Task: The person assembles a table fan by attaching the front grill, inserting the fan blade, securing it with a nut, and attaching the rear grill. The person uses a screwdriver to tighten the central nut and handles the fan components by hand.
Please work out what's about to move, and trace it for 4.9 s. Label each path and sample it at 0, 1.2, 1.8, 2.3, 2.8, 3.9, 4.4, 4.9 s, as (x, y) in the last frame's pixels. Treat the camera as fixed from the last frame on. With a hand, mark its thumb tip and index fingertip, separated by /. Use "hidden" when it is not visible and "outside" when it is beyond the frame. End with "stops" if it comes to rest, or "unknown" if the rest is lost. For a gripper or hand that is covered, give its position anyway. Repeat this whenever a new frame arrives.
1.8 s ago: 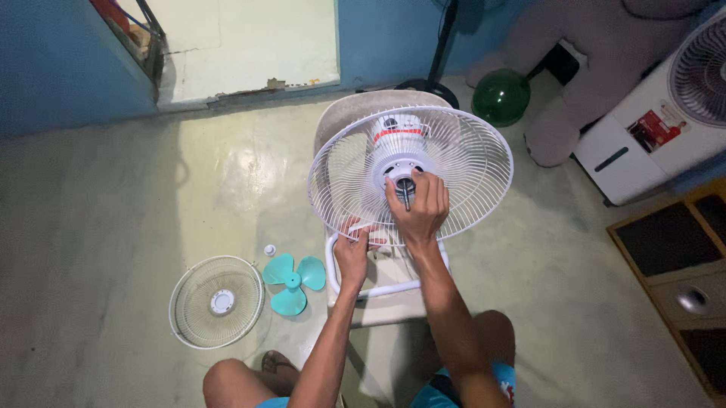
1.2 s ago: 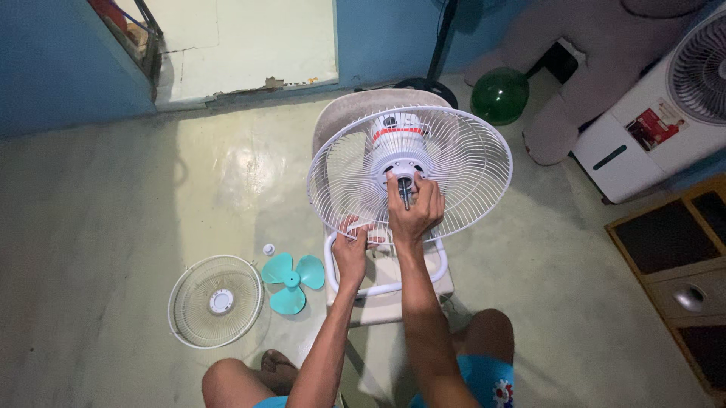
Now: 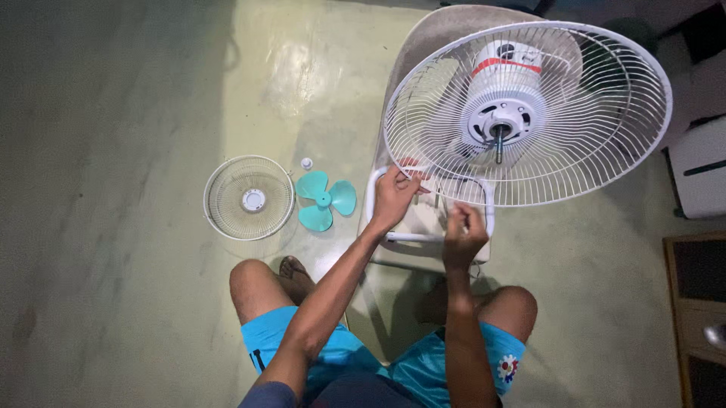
white table fan with rear grill: (499, 125) (495, 135) (496, 131) (491, 133) (485, 147) stops
teal three-blade fan propeller: (323, 201) (323, 201) (323, 201) (323, 201) (323, 201) (323, 201) (323, 201) (329, 187)
left hand: (417, 176)/(416, 162) (414, 174)/(415, 162) (420, 174)/(419, 159) (419, 173)/(419, 160) (421, 173)/(420, 167) (288, 177)/(287, 167) (268, 160)/(268, 155) (267, 161)/(267, 150)
right hand: (456, 210)/(457, 204) (516, 234)/(524, 232) (485, 158)/(489, 176) (480, 170)/(462, 178) (500, 175)/(469, 176) (336, 200)/(333, 197) (325, 193)/(335, 191) (323, 196)/(332, 177)

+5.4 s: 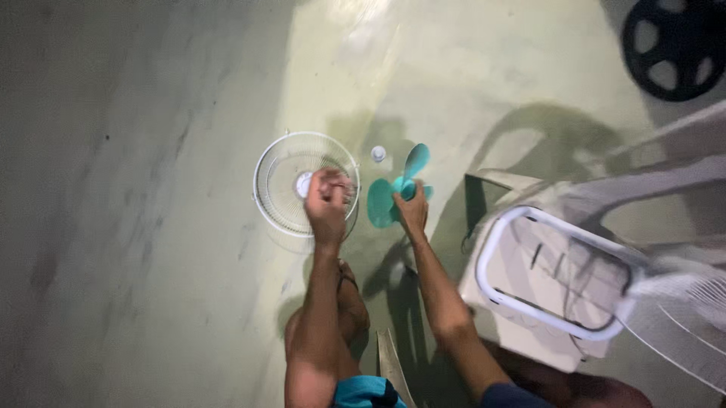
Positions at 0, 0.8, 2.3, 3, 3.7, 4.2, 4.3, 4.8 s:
white table fan with rear grill: (681, 300) (681, 300) outside outside outside outside outside outside
teal three-blade fan propeller: (405, 188) (484, 328) outside outside outside outside outside outside
left hand: (338, 185)/(337, 170) (323, 207)/(321, 196) outside (666, 296)/(677, 262) outside outside outside (714, 339)/outside
right hand: (394, 194)/(409, 182) (521, 367)/(501, 311) outside/(725, 380) outside outside outside outside outside

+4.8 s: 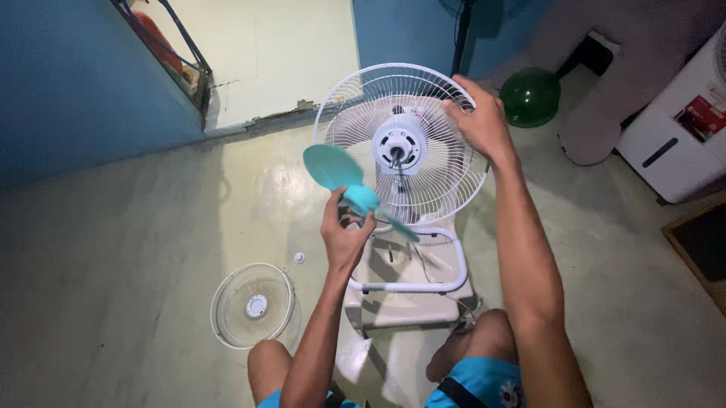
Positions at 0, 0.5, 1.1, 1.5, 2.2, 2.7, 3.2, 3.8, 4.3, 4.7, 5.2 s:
white table fan with rear grill: (400, 150) (397, 170) (395, 172) (393, 170) (403, 162) (405, 160) (413, 151) (413, 162) (402, 198) (405, 213) (402, 228)
teal three-blade fan propeller: (360, 199) (357, 223) (365, 217) (367, 219) (366, 219) (360, 219) (356, 219) (354, 239) (359, 265) (362, 274) (361, 285)
left hand: (371, 214)/(345, 186) (363, 235)/(335, 206) (371, 234)/(348, 207) (378, 234)/(349, 207) (362, 231)/(352, 215) (364, 229)/(346, 207) (347, 224)/(348, 230) (343, 243)/(341, 230) (355, 270)/(354, 251) (360, 285)/(347, 261) (357, 297)/(357, 277)
right hand: (446, 104)/(455, 78) (449, 138)/(442, 115) (447, 160)/(440, 130) (443, 162)/(442, 135) (443, 165)/(439, 132) (442, 164)/(442, 131) (444, 170)/(444, 130) (448, 210)/(442, 169) (455, 246)/(446, 216) (454, 251)/(453, 232) (453, 274)/(453, 255)

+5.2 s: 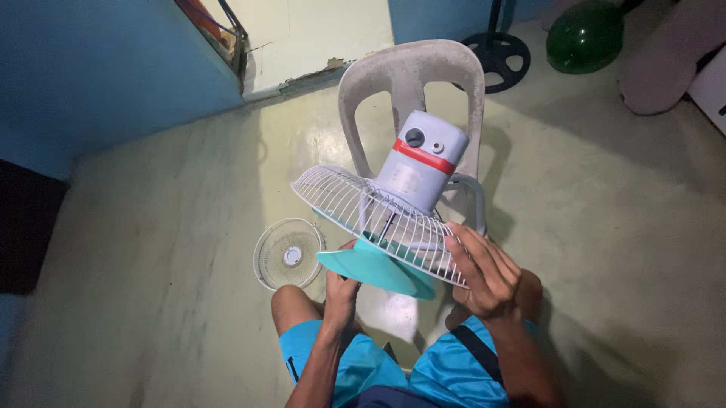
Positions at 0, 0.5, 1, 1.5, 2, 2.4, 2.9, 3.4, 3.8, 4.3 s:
white table fan with rear grill: (400, 204) (399, 211) (400, 214) (402, 216) (403, 220) (403, 221) (402, 221) (403, 226) (403, 227) (412, 174)
teal three-blade fan propeller: (370, 256) (370, 259) (369, 264) (369, 262) (371, 270) (373, 272) (372, 269) (379, 259) (379, 254) (378, 215)
left hand: (364, 268)/(367, 248) (375, 276)/(358, 245) (376, 274)/(367, 252) (377, 277)/(368, 251) (383, 282)/(362, 259) (383, 281)/(364, 262) (387, 286)/(363, 266) (388, 275)/(371, 251) (398, 270)/(376, 246) (418, 235)/(380, 202)
right hand: (454, 254)/(452, 235) (457, 262)/(452, 244) (458, 271)/(451, 249) (456, 272)/(455, 247) (465, 274)/(463, 258) (459, 279)/(460, 250) (435, 306)/(452, 250) (462, 285)/(449, 254) (453, 292)/(448, 256) (475, 210)/(464, 164)

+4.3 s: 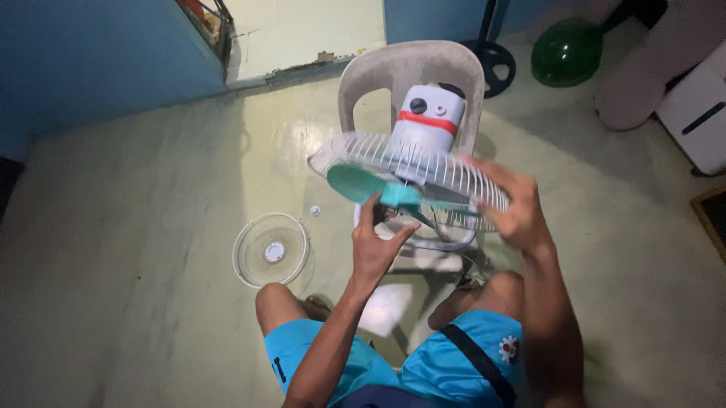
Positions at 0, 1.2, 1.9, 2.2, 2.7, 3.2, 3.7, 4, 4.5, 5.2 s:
white table fan with rear grill: (416, 164) (428, 126) (421, 134) (427, 141) (427, 151) (422, 148) stops
teal three-blade fan propeller: (399, 196) (411, 163) stops
left hand: (416, 226)/(379, 193) (399, 215)/(392, 197) (397, 250)/(403, 242) (397, 250)/(405, 243) (397, 249)/(406, 241) (400, 249)/(405, 242) (398, 253)/(402, 239) (384, 249)/(387, 239) (317, 235)/(315, 229) (308, 224)/(306, 223)
right hand: (476, 202)/(468, 157) (494, 116)/(473, 77) (397, 70)/(400, 60) (423, 77)/(418, 69) (418, 116)/(410, 100) (405, 107)/(403, 85) (419, 120)/(423, 86) (457, 123)/(456, 96) (333, 227)/(339, 236) (320, 213)/(321, 204)

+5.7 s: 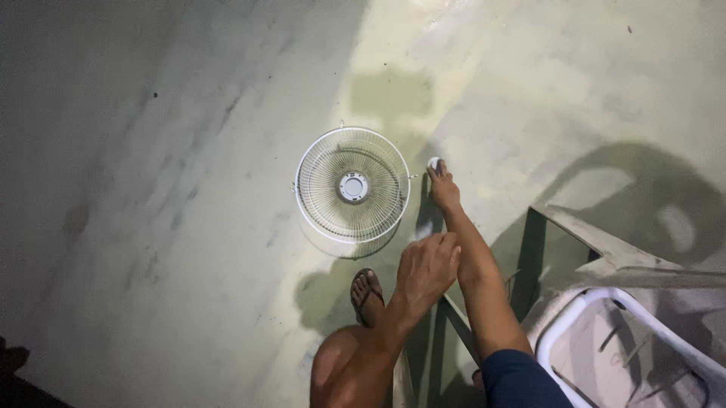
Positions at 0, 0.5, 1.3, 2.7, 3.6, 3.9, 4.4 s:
white table fan with rear grill: (635, 363) (635, 363) (635, 363) outside (720, 279) (723, 283) (724, 287)
small white blade cap nut: (434, 165) (448, 182) (507, 287) outside outside outside outside
left hand: (458, 250)/(451, 241) (463, 251)/(455, 237) (485, 319)/(502, 289) outside outside outside outside
right hand: (432, 190)/(426, 163) (429, 188)/(431, 183) (527, 306)/(503, 283) (572, 384)/(590, 374) (553, 369)/(565, 354) (557, 374)/(567, 359) (555, 376)/(566, 361)

